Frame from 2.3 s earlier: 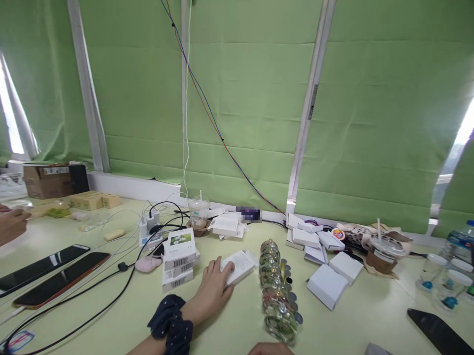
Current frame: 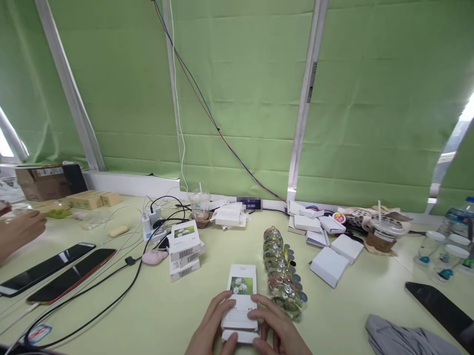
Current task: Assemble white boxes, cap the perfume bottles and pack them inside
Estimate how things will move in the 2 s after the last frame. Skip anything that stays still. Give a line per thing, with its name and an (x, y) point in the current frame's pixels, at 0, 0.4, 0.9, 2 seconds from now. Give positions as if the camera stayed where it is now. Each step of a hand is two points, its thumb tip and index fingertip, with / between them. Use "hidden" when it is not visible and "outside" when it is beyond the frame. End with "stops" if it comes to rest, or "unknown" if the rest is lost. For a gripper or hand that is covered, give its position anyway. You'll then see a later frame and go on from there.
left hand: (231, 329)/(235, 303) (231, 325)/(233, 297) (233, 321)/(236, 294) (236, 323)/(241, 296)
right hand: (253, 347)/(247, 321) (256, 345)/(247, 322) (255, 340)/(247, 321) (253, 331)/(250, 319)

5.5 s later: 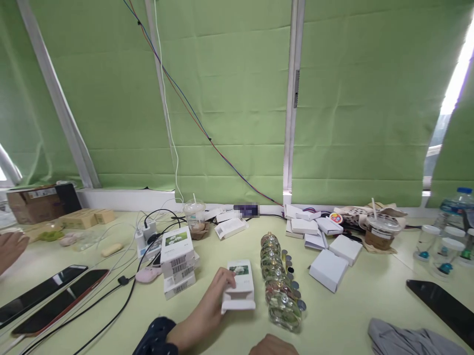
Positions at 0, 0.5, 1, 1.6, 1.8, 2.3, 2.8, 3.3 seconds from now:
white box with dark green flower picture: (239, 284) (237, 305) (238, 315) stops
left hand: (228, 302)/(236, 290) outside/(233, 299) outside/(236, 314) (229, 353)/(236, 316) (228, 352)/(236, 315) (229, 348)/(237, 317) (233, 349)/(239, 318) outside/(240, 322)

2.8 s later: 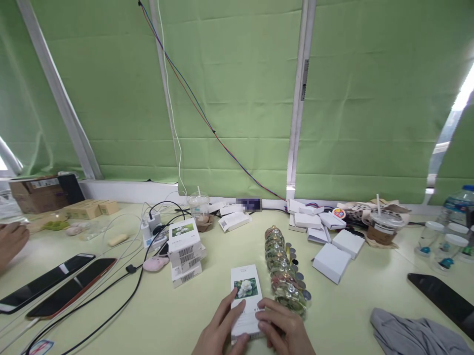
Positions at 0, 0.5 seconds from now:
right hand: (261, 323)/(253, 324) (255, 337)/(257, 332)

